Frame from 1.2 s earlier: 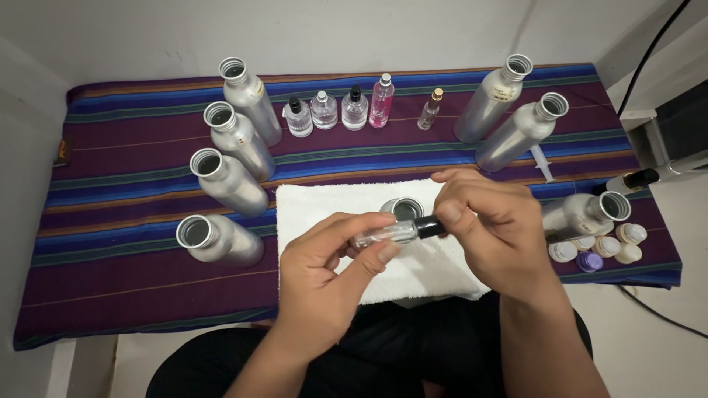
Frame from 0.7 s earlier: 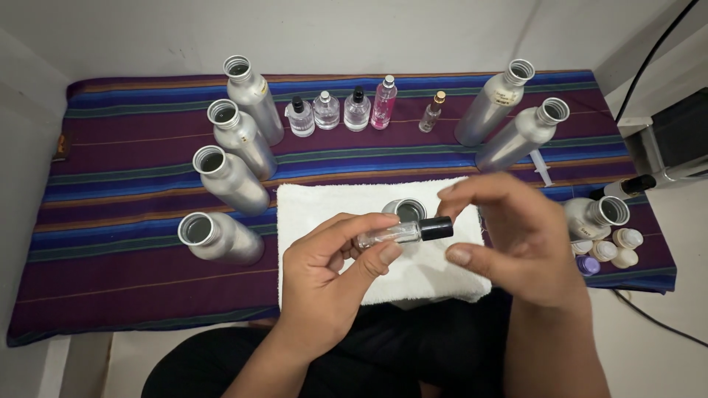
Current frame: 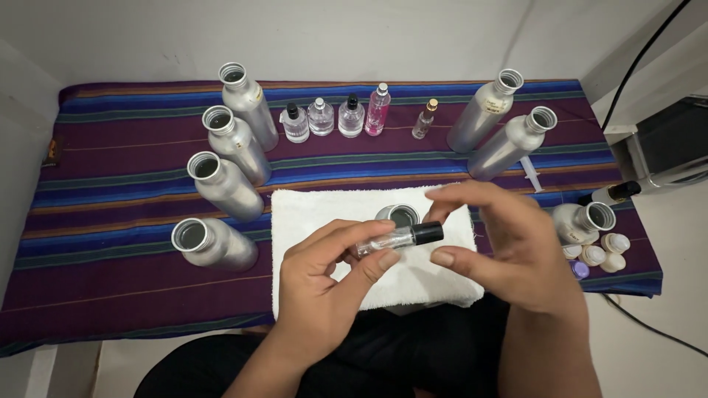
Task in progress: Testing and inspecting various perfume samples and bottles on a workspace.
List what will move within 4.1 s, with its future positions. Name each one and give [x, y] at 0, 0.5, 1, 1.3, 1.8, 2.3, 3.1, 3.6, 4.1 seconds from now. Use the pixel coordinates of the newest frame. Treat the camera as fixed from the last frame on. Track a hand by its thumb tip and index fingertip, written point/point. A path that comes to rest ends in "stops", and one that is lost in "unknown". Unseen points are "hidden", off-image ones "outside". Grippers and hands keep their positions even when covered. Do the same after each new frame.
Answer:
small clear perfume vial with black cap: [398, 238] [411, 245] [414, 110] [398, 123] stops
open aluminum bottle: [395, 219] [395, 219] [395, 219] [395, 219] [388, 230] [467, 212] [535, 190] stops
left hand: [393, 256]/[391, 227] [401, 268]/[396, 234] [399, 272]/[370, 201] [391, 269]/[377, 217] [390, 265]/[378, 232] [398, 265]/[374, 211] [401, 266]/[365, 205] [397, 273]/[363, 210] [403, 261]/[356, 203]
right hand: [435, 256]/[431, 196] [428, 252]/[426, 230] [417, 110]/[419, 90] [402, 118]/[399, 106] [376, 241]/[371, 179] [486, 199]/[502, 176] [553, 172]/[574, 155] [420, 249]/[430, 212] [437, 243]/[431, 224]

